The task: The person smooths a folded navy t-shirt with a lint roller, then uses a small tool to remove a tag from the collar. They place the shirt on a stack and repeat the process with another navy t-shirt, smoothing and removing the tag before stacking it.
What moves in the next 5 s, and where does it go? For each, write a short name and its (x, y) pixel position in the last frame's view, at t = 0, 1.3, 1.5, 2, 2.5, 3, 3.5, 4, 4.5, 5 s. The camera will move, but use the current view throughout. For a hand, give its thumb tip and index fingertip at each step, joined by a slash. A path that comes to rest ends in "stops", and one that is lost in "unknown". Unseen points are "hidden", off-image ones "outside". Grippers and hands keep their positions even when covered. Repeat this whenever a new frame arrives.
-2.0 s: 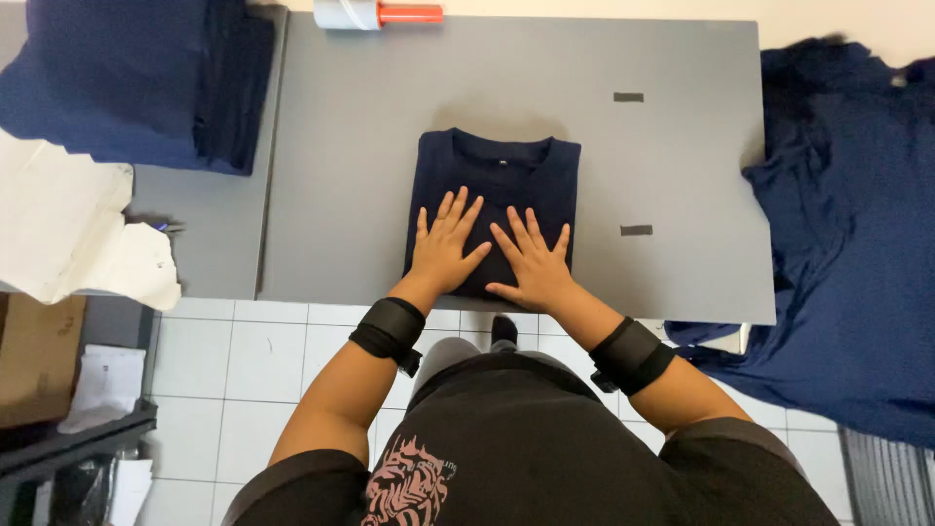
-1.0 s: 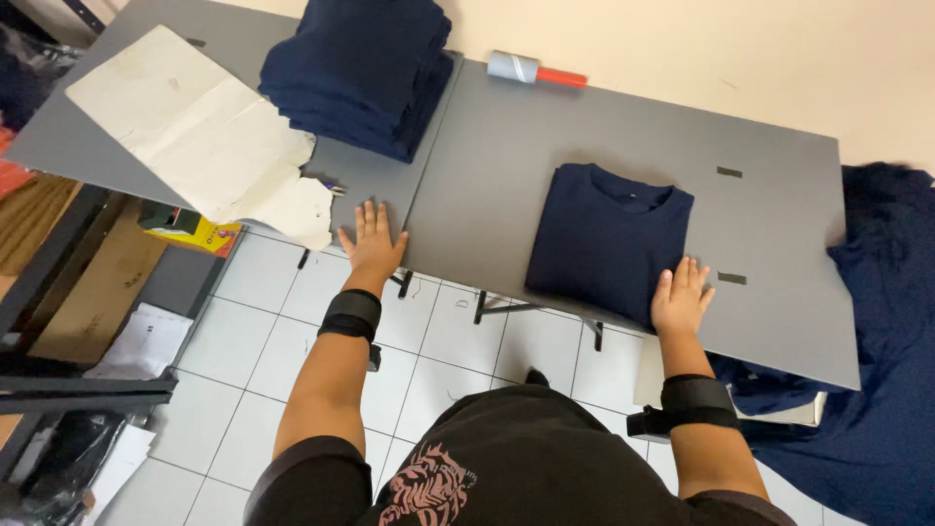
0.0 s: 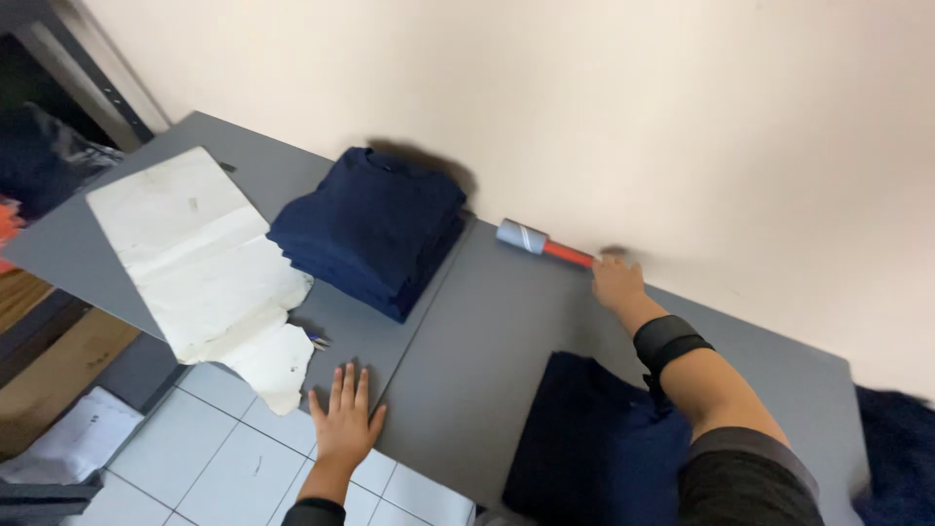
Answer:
lint roller with orange handle: (545, 245) (598, 511) (632, 493) (686, 456) (660, 438) (643, 423) (643, 425) (664, 448) (660, 460) (641, 443)
left hand: (382, 407)/(363, 370) (507, 491)/(525, 455) (509, 495)/(517, 472) (606, 378)/(602, 368) (600, 342)/(590, 329) (595, 338)/(587, 336) (594, 342)/(591, 341) (606, 348)/(590, 338) (600, 347)/(587, 338) (610, 350)/(593, 341)
right hand: (596, 282)/(597, 262) outside/(612, 512) (634, 518)/(642, 489) (647, 475)/(654, 463) (572, 494)/(625, 444) (558, 485)/(610, 432) (563, 482)/(611, 432) (587, 490)/(630, 450) (579, 499)/(626, 461) (557, 490)/(609, 444)

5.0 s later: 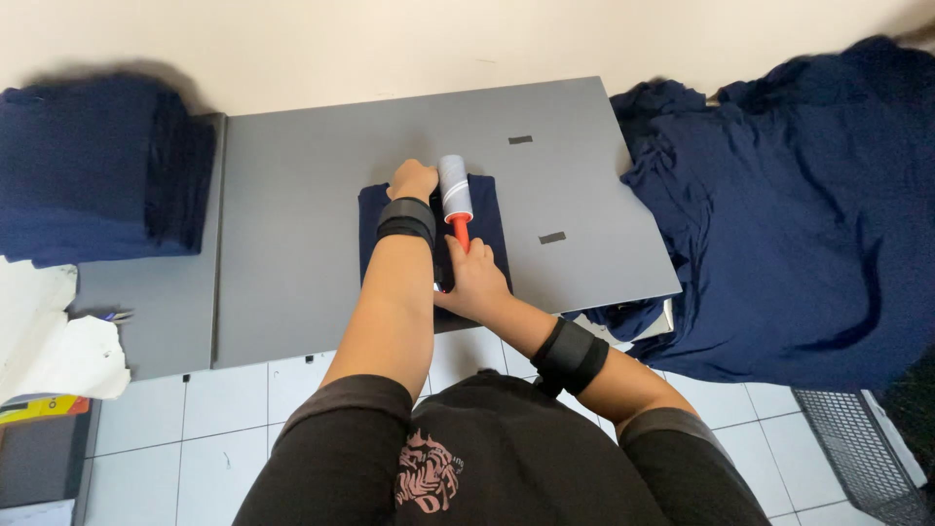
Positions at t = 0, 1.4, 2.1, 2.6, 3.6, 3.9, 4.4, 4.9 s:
lint roller with orange handle: (459, 210) (494, 230) (461, 282) (501, 267) (463, 243) (430, 253) (458, 200) (482, 222)
left hand: (433, 167)/(420, 170) (424, 163)/(408, 167) (401, 175)/(401, 174) (399, 294)/(390, 267) (392, 329)/(377, 329) (393, 336)/(377, 337) stops
right hand: (428, 296)/(451, 235) (517, 272)/(505, 238) (482, 330)/(476, 296) (514, 312)/(521, 282) (504, 264)/(490, 243) (467, 269)/(446, 250) (483, 225)/(473, 201) (514, 254)/(505, 228)

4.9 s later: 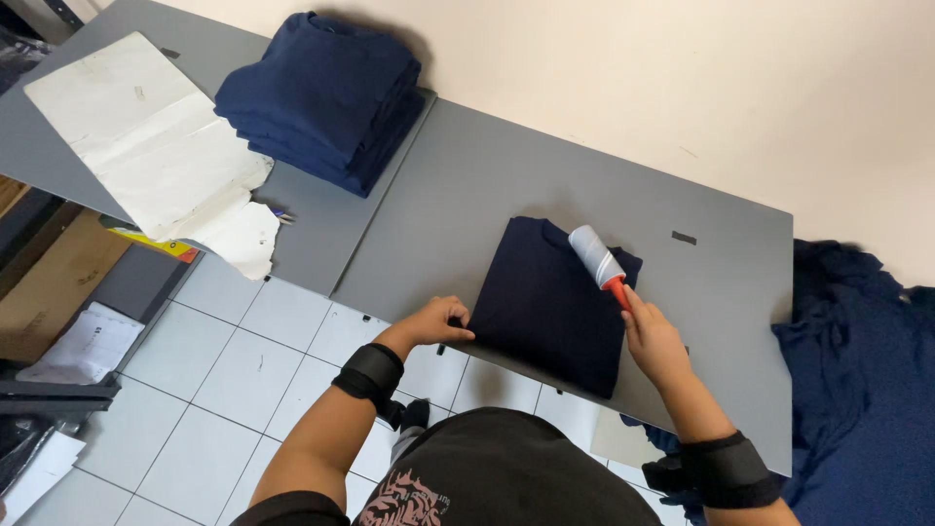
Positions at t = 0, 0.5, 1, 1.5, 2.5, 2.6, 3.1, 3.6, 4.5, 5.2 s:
lint roller with orange handle: (608, 272) (602, 306) (604, 307) (609, 307) (611, 309) (611, 310) (629, 294) (638, 311) (624, 336) (631, 333)
left hand: (472, 339)/(460, 331) (472, 338)/(459, 330) (474, 336)/(462, 329) (475, 337)/(465, 329) (477, 337)/(466, 329) (477, 338)/(465, 330) (473, 338)/(462, 332) (479, 318)/(469, 323) (516, 198)/(493, 209) (517, 188)/(491, 212)
right hand: (624, 315)/(627, 287) (625, 352)/(624, 322) (624, 353)/(625, 324) (625, 353)/(627, 324) (625, 353)/(627, 324) (625, 353)/(628, 323) (631, 336)/(643, 310) (645, 359)/(653, 331) (631, 384)/(638, 355) (633, 380)/(643, 354)

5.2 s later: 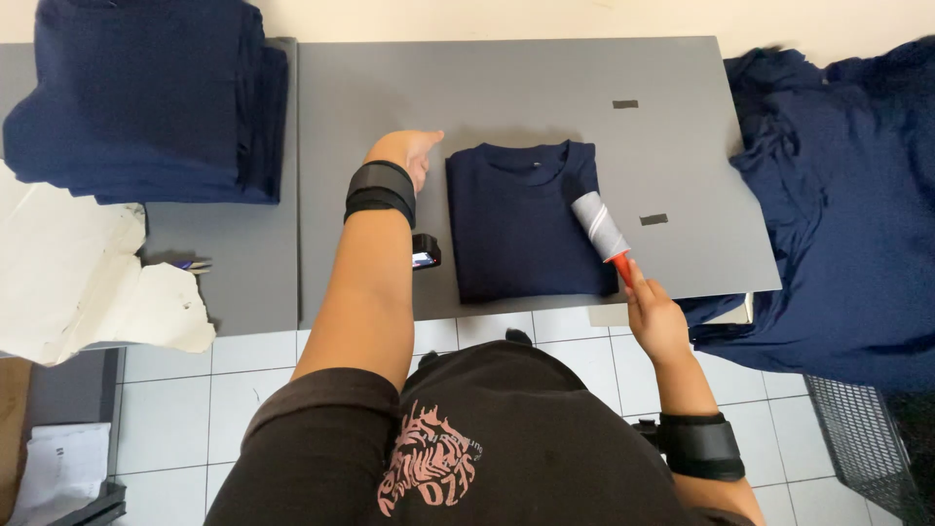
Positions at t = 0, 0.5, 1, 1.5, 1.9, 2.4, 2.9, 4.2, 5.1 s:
lint roller with orange handle: (612, 245) (571, 271) (587, 270) (603, 220) (540, 220) (521, 127) (484, 93) (370, 61) (370, 61)
small blue thread snips: (190, 266) (190, 266) (190, 266) (190, 266) (190, 266) (190, 266) (190, 266) (190, 266) (274, 236)
left hand: (441, 133)/(422, 167) (438, 132)/(423, 170) (434, 137)/(420, 168) (445, 153)/(416, 170) (457, 228)/(429, 231) (472, 291)/(451, 295) (476, 313)/(465, 309) (270, 280)/(221, 264) (274, 280)/(230, 267)
right hand: (628, 291)/(631, 263) (599, 313)/(595, 283) (610, 311)/(605, 282) (613, 265)/(615, 234) (578, 244)/(557, 220) (544, 147)/(529, 121) (519, 112)/(497, 91) (360, 198)/(371, 189) (328, 219)/(331, 214)

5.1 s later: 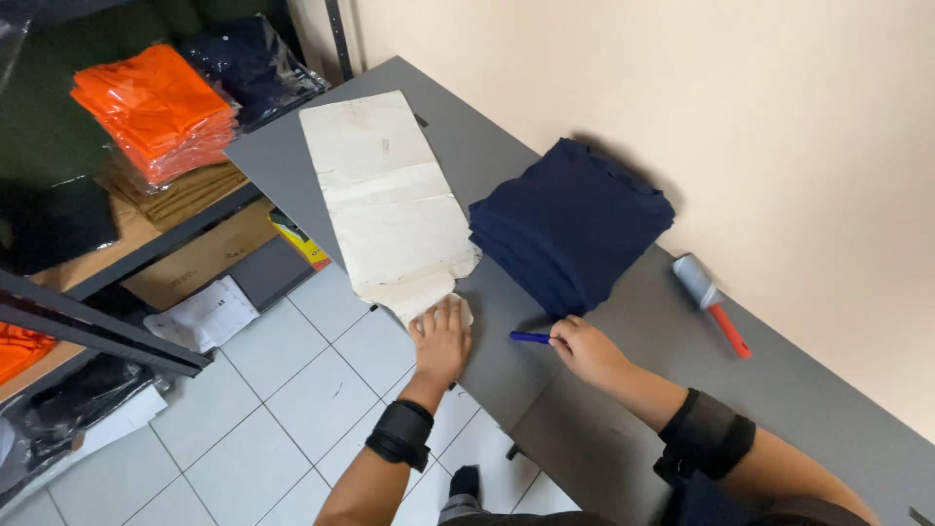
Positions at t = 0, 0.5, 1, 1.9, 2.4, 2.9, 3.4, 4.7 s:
small blue thread snips: (536, 338) outside outside outside (736, 408) (709, 389) (715, 397) (699, 387)
left hand: (468, 332)/(456, 298) (464, 319)/(451, 287) (613, 413)/(614, 400) (647, 363)/(641, 358) (646, 361)/(636, 364) (649, 382)/(646, 374) (642, 390)/(655, 383) (648, 368)/(645, 366)
right hand: (552, 342)/(556, 340) (793, 511)/(796, 512) outside outside (699, 411)/(705, 405) (673, 400)/(686, 392) (677, 397)/(685, 398) (665, 390)/(673, 388)

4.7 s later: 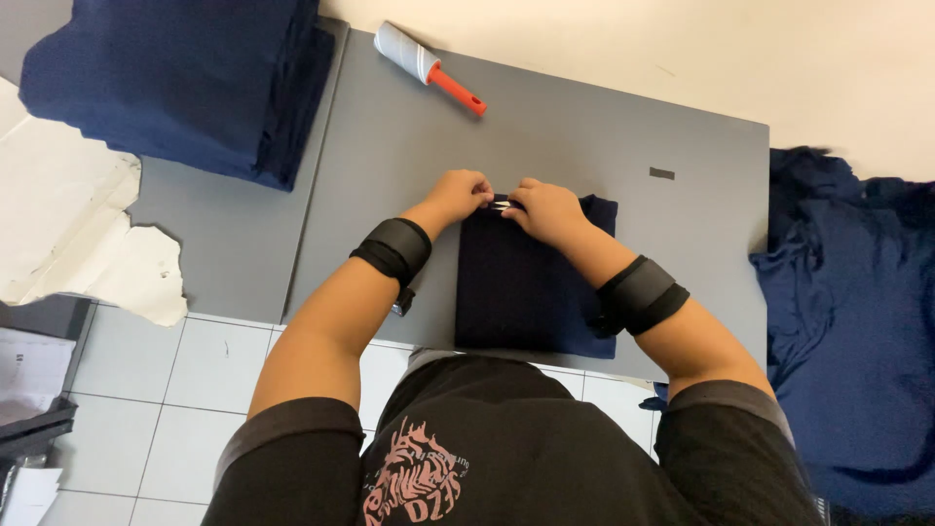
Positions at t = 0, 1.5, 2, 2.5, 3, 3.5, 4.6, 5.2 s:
small blue thread snips: (507, 205) (515, 191) (521, 193) (516, 194) (503, 190) hidden (665, 216) (597, 152)
left hand: (490, 197)/(487, 196) (505, 199)/(508, 190) (499, 191)/(495, 186) (499, 183)/(493, 181) (498, 187)/(494, 185) (499, 186)/(494, 184) (449, 178)/(438, 181) (416, 286)/(400, 285)
right hand: (504, 213)/(512, 205) (523, 190)/(528, 195) (523, 192)/(529, 197) (516, 198)/(522, 195) (503, 196)/(510, 191) (505, 197)/(514, 192) (658, 216)/(662, 212) (604, 162)/(601, 140)

